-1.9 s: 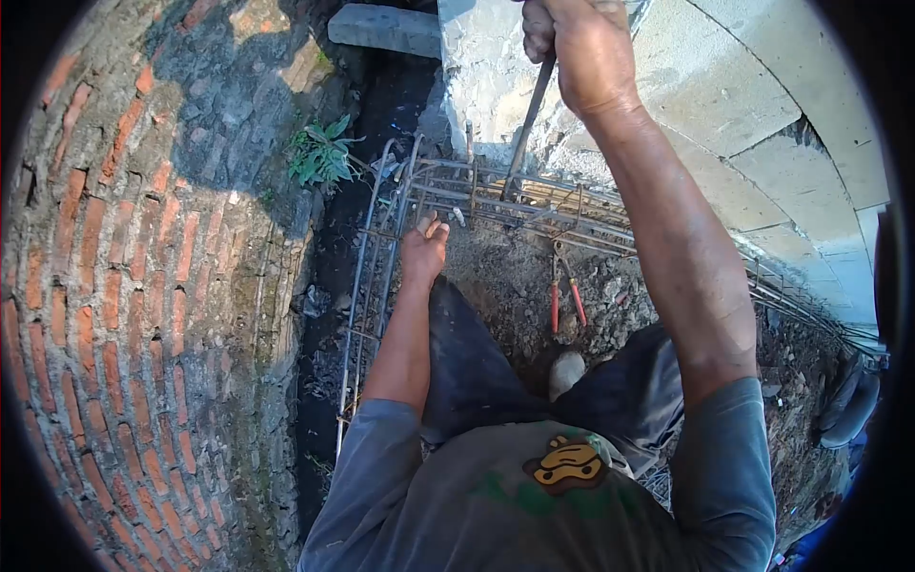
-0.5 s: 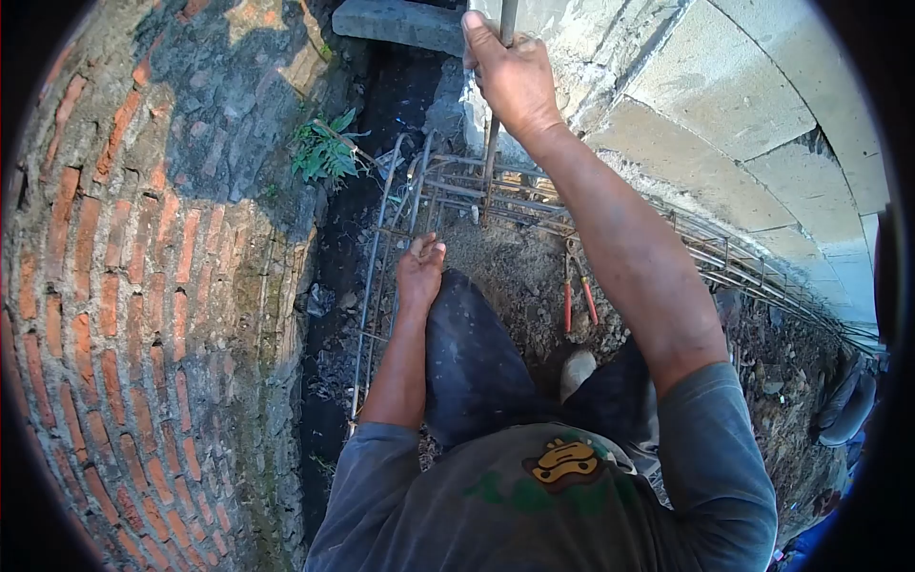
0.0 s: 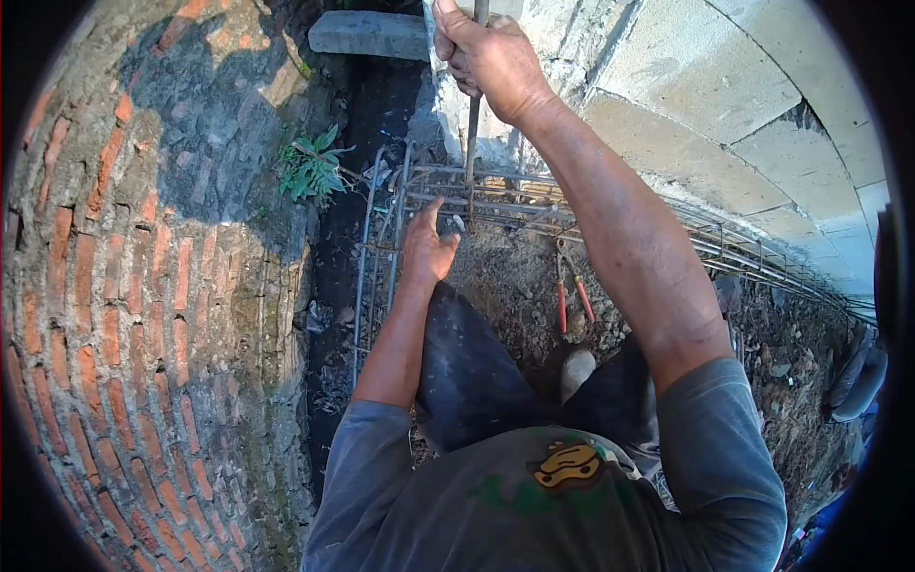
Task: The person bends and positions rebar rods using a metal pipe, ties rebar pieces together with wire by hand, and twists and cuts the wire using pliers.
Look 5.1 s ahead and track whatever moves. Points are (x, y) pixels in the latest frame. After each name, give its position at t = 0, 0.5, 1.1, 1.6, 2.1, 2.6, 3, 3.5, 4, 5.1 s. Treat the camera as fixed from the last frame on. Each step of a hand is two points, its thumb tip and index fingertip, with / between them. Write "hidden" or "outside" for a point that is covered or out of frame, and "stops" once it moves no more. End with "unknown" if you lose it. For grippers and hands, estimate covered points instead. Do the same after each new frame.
long metal pipe: (478, 64) (434, 55) (458, 69) (429, 72) (420, 76) (508, 162) stops
left hand: (453, 237)/(436, 202) (457, 225)/(455, 183) (473, 232)/(457, 200) (482, 214)/(471, 205) (476, 210)/(465, 194) (470, 210)/(466, 203) (472, 206)/(447, 199) (476, 205)/(458, 202) (474, 209)/(457, 200) (467, 235)/(467, 203)
right hand: (436, 8)/(441, 63) (395, 55)/(401, 93) (429, 90)/(445, 116) (441, 128)/(459, 141) (462, 154)/(475, 148) (634, 352)/(630, 344) (715, 459)/(708, 460) (682, 437)/(680, 437) (664, 342)/(667, 337) (662, 298)/(657, 289)

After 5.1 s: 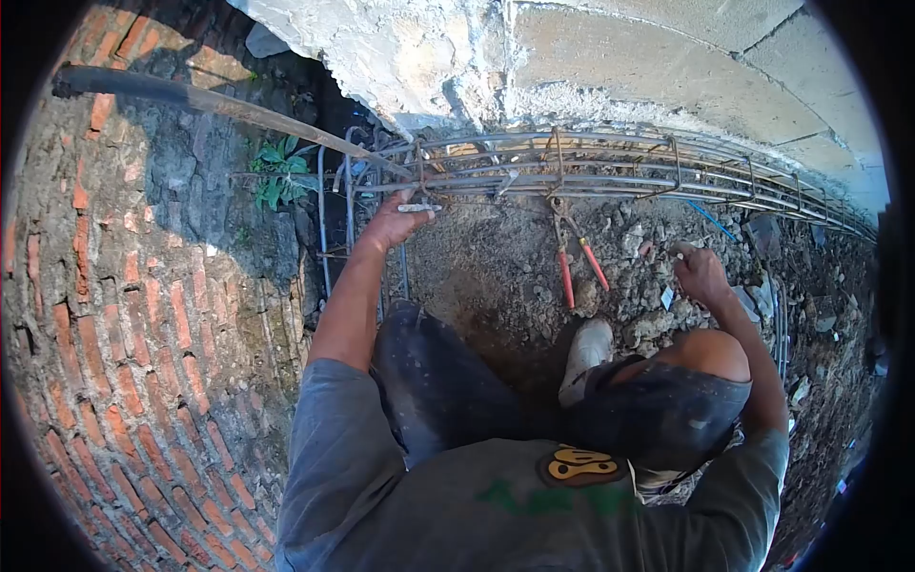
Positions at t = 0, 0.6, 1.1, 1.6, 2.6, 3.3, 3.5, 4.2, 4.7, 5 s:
long metal pipe: (250, 113) (250, 113) (250, 113) (250, 113) (311, 55) (461, 11) (448, 25) (323, 94) (340, 104) (407, 54)
left hand: (431, 219)/(427, 181) (432, 214)/(421, 180) (436, 213)/(423, 182) (428, 214)/(419, 187) (367, 175)/(392, 171) (341, 209)/(372, 182) (339, 211)/(372, 185) (327, 201)/(367, 183) (332, 209)/(357, 186) (342, 210)/(361, 188)
right hand: (684, 262)/(678, 250) (562, 283)/(586, 258) (478, 261)/(495, 214) (402, 217)/(403, 154) (391, 139)/(402, 146) (369, 85)/(384, 117) (364, 79)/(380, 116) (382, 41)/(391, 82) (384, 41)/(389, 82) (357, 50)/(384, 87)

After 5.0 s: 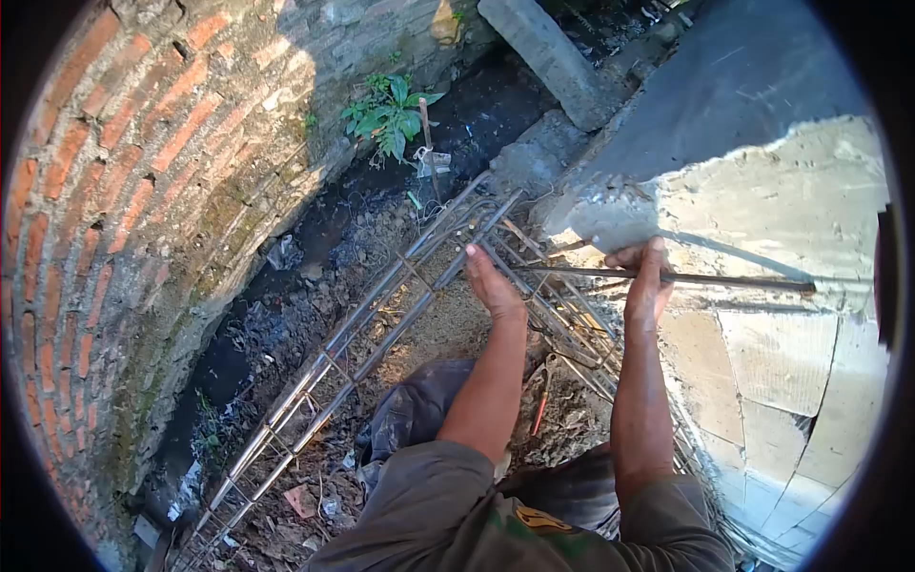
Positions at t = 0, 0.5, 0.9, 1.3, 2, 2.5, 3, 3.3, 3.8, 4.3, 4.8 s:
long metal pipe: (669, 276) (709, 267) (696, 206) (700, 219) (686, 175) (657, 223) stops
thin tie wire: hidden hidden hidden hidden hidden hidden hidden hidden hidden (643, 456) (569, 414)
left hand: (465, 249)/(479, 238) (489, 240)/(485, 242) (517, 259)/(514, 249) (539, 278)/(541, 254) (553, 273)/(551, 247) (547, 263)/(542, 254) (538, 256)/(531, 244) (543, 265)/(538, 244) (606, 418)/(605, 389) (606, 431)/(598, 417) (555, 407)/(549, 388)
right hand: (660, 235)/(626, 255) (661, 229)/(635, 261) (654, 194)/(638, 239) (652, 219)/(638, 259) (631, 219)/(624, 244) (677, 471)/(675, 474) (564, 450)/(566, 449) (621, 485)/(619, 481) (688, 562)/(693, 555) (660, 497)/(669, 481) (584, 436)/(580, 417)

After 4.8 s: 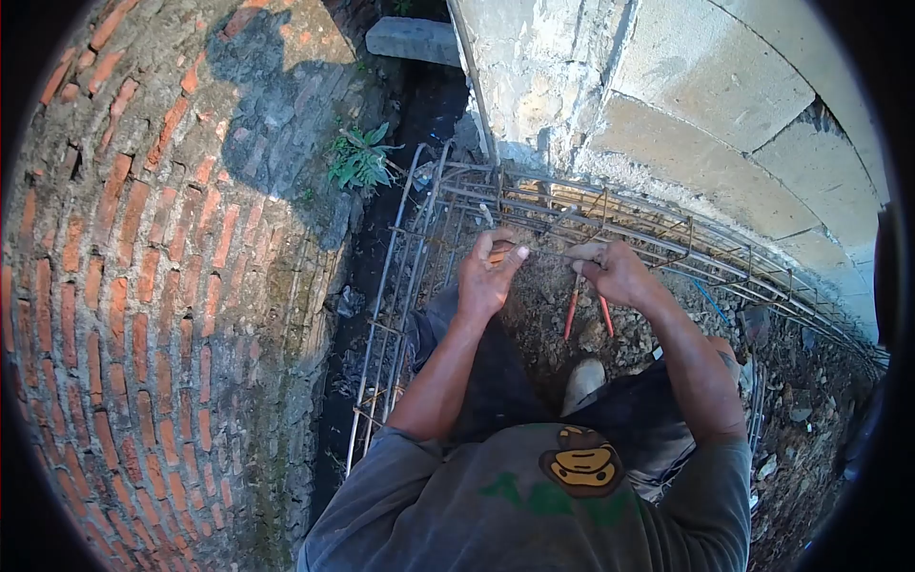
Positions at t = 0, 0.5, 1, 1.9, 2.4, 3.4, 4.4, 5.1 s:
thin tie wire: (550, 253) (505, 242) (497, 253) (497, 265) (486, 280) (506, 288) (516, 183) (511, 177)
left hand: (528, 251)/(518, 241) (480, 233)/(464, 211) (485, 239)/(493, 231) (478, 257)/(478, 247) (477, 258)/(480, 258) (498, 258)/(505, 266) (493, 174)/(488, 161) (495, 172)/(488, 155)
right hand: (581, 267)/(569, 254) (533, 252)/(530, 244) (506, 267)/(500, 267) (518, 278)/(523, 268) (494, 300)/(500, 293) (510, 292)/(509, 289) (539, 203)/(542, 205) (529, 190)/(529, 192)

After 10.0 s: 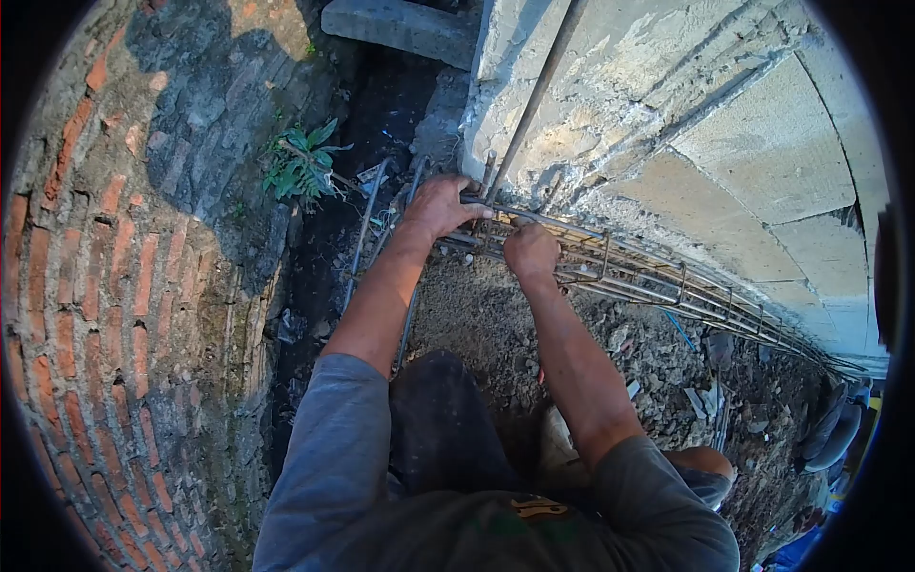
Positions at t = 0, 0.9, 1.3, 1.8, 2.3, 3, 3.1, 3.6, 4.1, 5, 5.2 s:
red-handled pliers: (542, 375) (542, 375) (542, 375) (542, 375) (542, 375) (542, 375) (542, 375) (542, 375) (597, 337) (567, 330) (574, 340)
thin tie wire: (502, 219) (496, 219) (489, 217) (484, 213) (482, 232) (490, 230) (487, 223) (456, 396) (480, 415) stops
left hand: (488, 217)/(468, 188) (489, 215)/(471, 195) (486, 212)/(466, 209) (474, 209)/(465, 210) (489, 216)/(486, 220) (482, 228)/(488, 228) (477, 225)/(482, 224) (480, 199)/(471, 202) (487, 194)/(484, 208) (507, 211)/(488, 225) (496, 217)/(478, 221)
right hand: (515, 235)/(515, 234) (508, 230)/(508, 230) (503, 226)/(504, 227) (499, 217)/(506, 224) (488, 237)/(483, 241) (506, 227)/(508, 224) (501, 227)/(505, 222) (488, 244)/(489, 244) (567, 310)/(571, 305) (559, 347)/(562, 351) (562, 354)/(563, 337)

